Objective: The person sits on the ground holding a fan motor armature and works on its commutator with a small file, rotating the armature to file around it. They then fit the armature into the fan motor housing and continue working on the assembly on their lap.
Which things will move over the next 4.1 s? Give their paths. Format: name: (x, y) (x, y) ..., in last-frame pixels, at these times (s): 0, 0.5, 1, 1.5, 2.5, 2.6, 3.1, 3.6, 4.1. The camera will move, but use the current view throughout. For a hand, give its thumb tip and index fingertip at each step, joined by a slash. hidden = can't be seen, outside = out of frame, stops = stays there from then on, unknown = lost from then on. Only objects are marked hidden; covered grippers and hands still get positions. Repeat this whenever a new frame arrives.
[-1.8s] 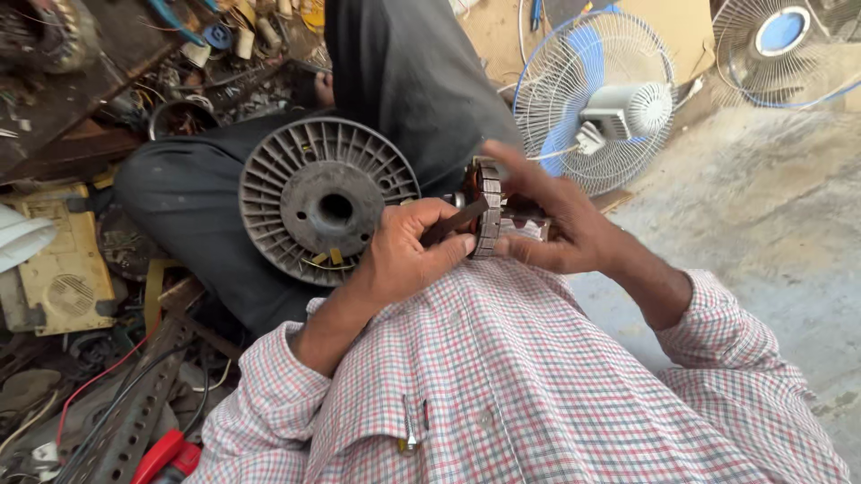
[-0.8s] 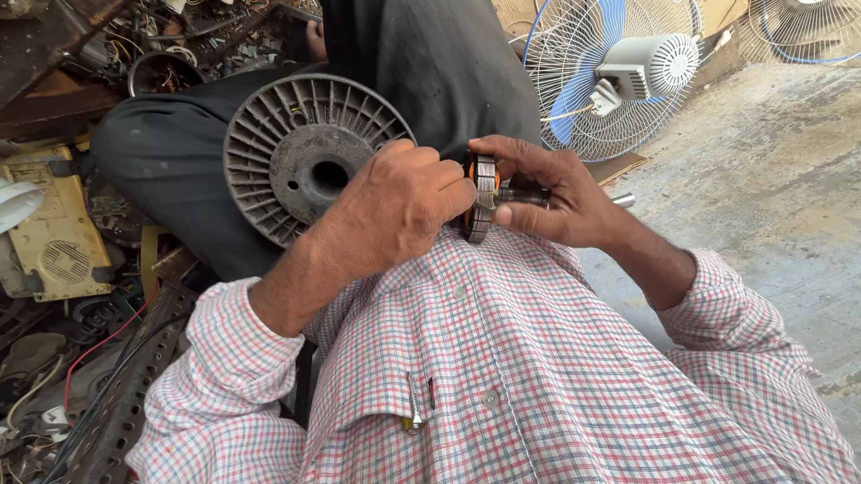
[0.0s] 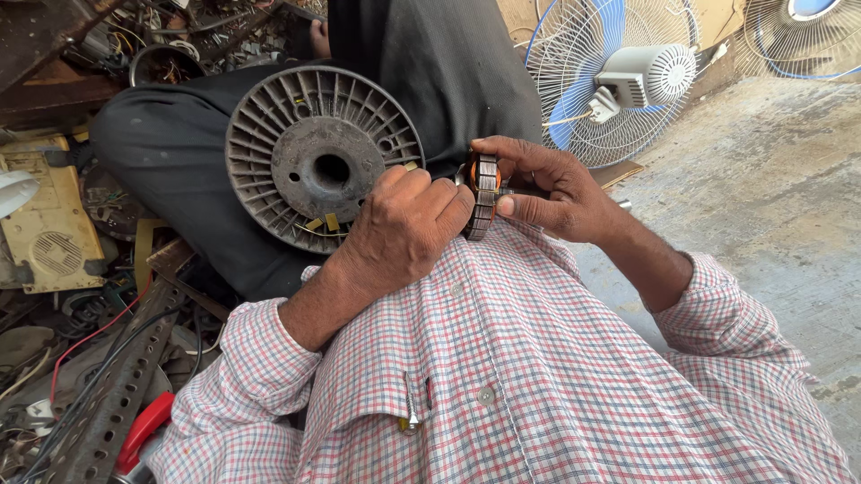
small flat metal file: (476, 204) (470, 205) (460, 195) (459, 203) hidden hidden (433, 160) (479, 186) hidden
left hand: (464, 201)/(459, 194) (440, 195)/(440, 191) (473, 210)/(468, 207) (474, 207)/(465, 210) (463, 212)/(463, 204) (464, 214)/(463, 205) (436, 182)/(434, 180) (463, 188)/(462, 188) (464, 199)/(458, 213)
right hand: (501, 208)/(478, 148) (511, 204)/(482, 146) (505, 217)/(483, 152) (494, 214)/(482, 150) (506, 220)/(481, 155) (506, 219)/(483, 156) (512, 211)/(486, 151) (504, 223)/(490, 130) (511, 216)/(483, 141)

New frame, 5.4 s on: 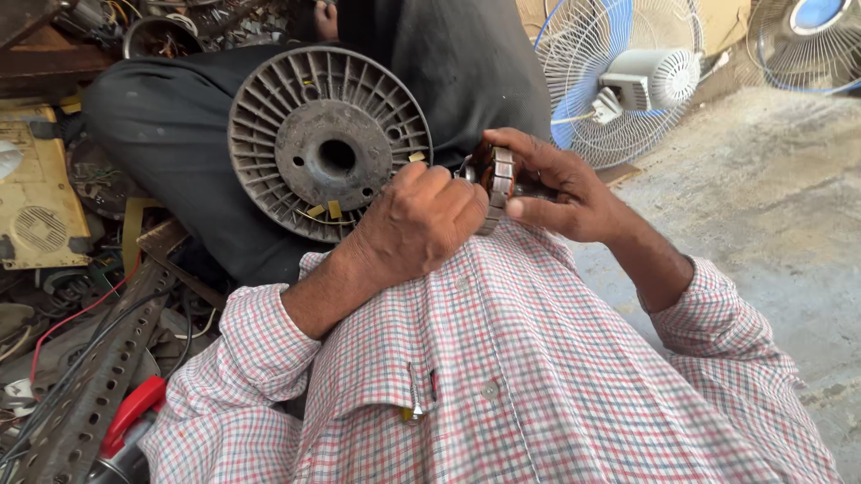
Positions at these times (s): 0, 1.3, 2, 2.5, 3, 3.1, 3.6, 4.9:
small flat metal file: hidden hidden (448, 163) (501, 203) hidden hidden hidden hidden
left hand: (475, 202)/(465, 203) (474, 208)/(467, 205) (432, 171)/(435, 166) (476, 193)/(472, 201) (480, 198)/(475, 192) (478, 199)/(474, 192) (464, 203)/(456, 203) (467, 202)/(468, 188)
right hand: (512, 211)/(490, 139) (514, 220)/(489, 139) (527, 203)/(522, 106) (519, 208)/(500, 126) (514, 209)/(495, 130) (513, 210)/(495, 130) (522, 208)/(495, 133) (516, 200)/(493, 119)

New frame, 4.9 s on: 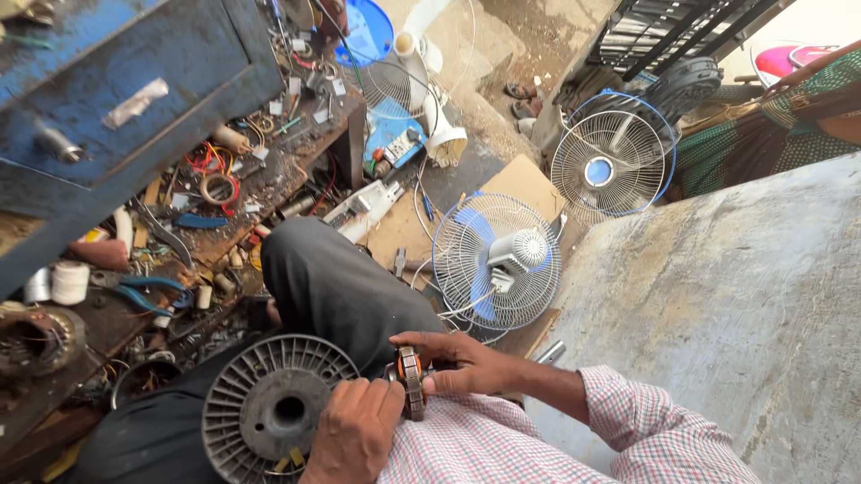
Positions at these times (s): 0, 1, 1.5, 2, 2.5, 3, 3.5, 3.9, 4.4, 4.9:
small flat metal file: hidden (370, 379) (375, 386) (379, 392) (390, 392) (404, 393) (395, 386) (388, 381) (378, 375) (404, 391)
left hand: (395, 407)/(392, 395) (385, 379)/(377, 364) (406, 381)/(398, 361) (395, 386)/(392, 371) (402, 420)/(405, 406) (388, 401)/(388, 388) (394, 394)/(402, 395) (404, 399)/(401, 394) (385, 393)/(384, 386) (417, 402)/(410, 397)
right hand: (425, 389)/(393, 339) (419, 385)/(388, 330) (428, 404)/(390, 343) (428, 409)/(390, 348) (433, 411)/(388, 342) (433, 403)/(395, 341) (442, 397)/(401, 339) (435, 391)/(403, 339) (441, 388)/(403, 341) (444, 400)/(404, 339)

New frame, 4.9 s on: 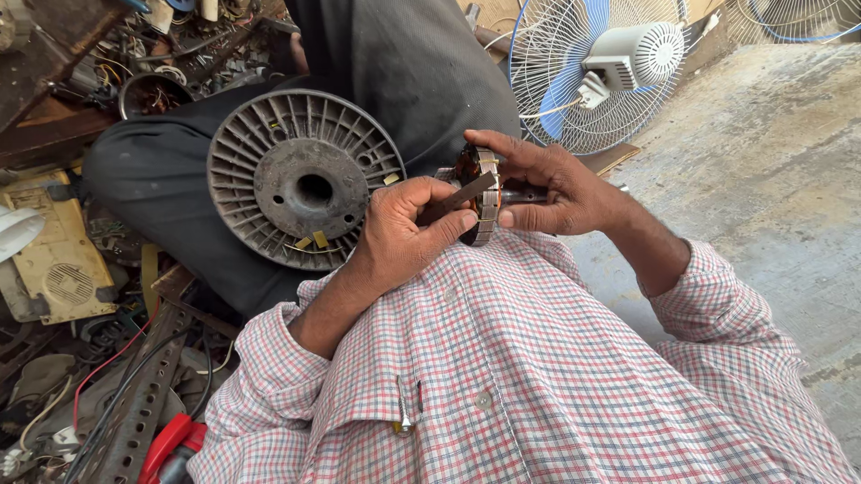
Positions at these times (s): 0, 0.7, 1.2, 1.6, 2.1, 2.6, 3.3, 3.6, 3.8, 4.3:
small flat metal file: (457, 199) (456, 200) (463, 189) hidden hidden hidden (483, 195) (483, 199) hidden hidden
left hand: (471, 217)/(462, 207) (471, 216)/(463, 206) (470, 207)/(463, 200) (456, 220)/(456, 206) (456, 210)/(453, 197) (411, 194)/(417, 185) (463, 194)/(451, 198) (458, 195)/(450, 210) (458, 204)/(444, 218) (458, 211)/(453, 204)
right hand: (504, 224)/(475, 134) (498, 222)/(474, 132) (497, 208)/(474, 130) (511, 207)/(474, 133) (503, 219)/(475, 135) (510, 205)/(473, 139) (497, 210)/(473, 131) (506, 211)/(472, 139) (499, 212)/(469, 143) (497, 209)/(471, 144)

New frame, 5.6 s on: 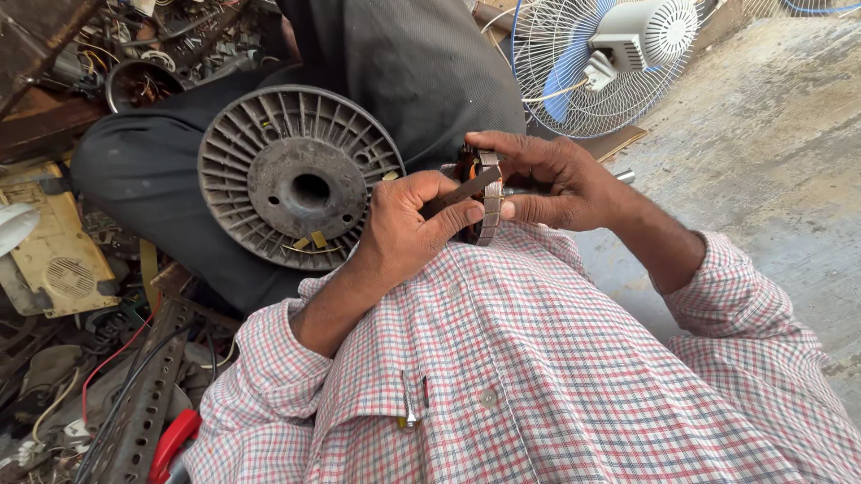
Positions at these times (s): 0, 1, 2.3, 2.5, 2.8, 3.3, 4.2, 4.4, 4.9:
small flat metal file: (461, 192) (461, 193) (478, 210) hidden hidden hidden (463, 185) stops
left hand: (479, 211)/(467, 209) (446, 206)/(447, 187) (454, 201)/(449, 214) (452, 205)/(448, 217) (455, 210)/(448, 221) (460, 207)/(455, 198) (466, 200)/(464, 192) (474, 201)/(469, 192) (445, 198)/(447, 189)

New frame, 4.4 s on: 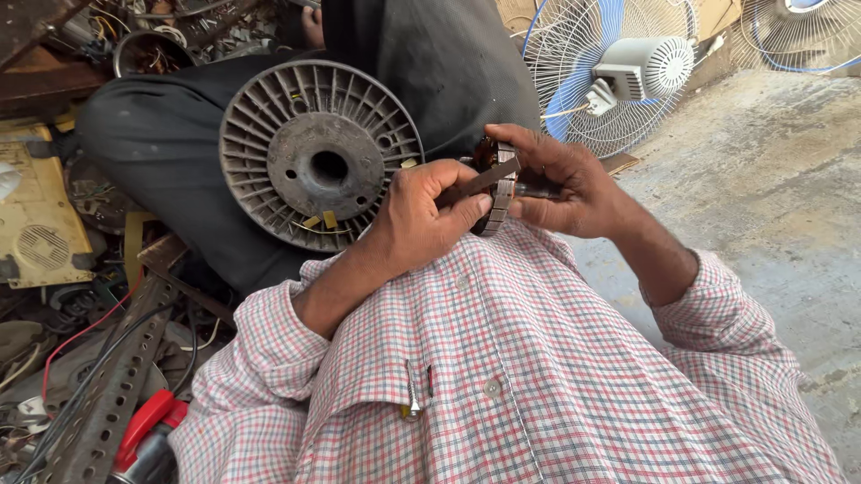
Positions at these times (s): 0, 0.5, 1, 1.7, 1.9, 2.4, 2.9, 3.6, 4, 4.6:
fan motor armature with copper coils: (496, 188) (489, 191) (493, 189) (494, 182) (493, 186) (496, 183) (449, 170) (414, 221) (521, 206) (468, 209)
small flat metal file: (478, 183) (481, 178) (487, 182) (494, 187) (497, 198) (443, 185) (394, 173) (373, 184) (285, 254) (448, 277)
left hand: (484, 201)/(480, 193) (461, 193)/(463, 184) (467, 203)/(459, 207) (466, 184)/(462, 185) (469, 190)/(456, 203) (437, 191)/(446, 180) (433, 213)/(416, 141) (399, 206)/(378, 158) (325, 239)/(327, 226) (468, 265)/(455, 243)
right hand: (512, 211)/(495, 129) (520, 208)/(499, 126) (511, 213)/(491, 133) (513, 204)/(497, 120) (523, 185)/(494, 121) (526, 182)/(492, 119) (492, 209)/(445, 114) (466, 240)/(407, 158) (589, 145)/(444, 141) (535, 160)/(414, 143)

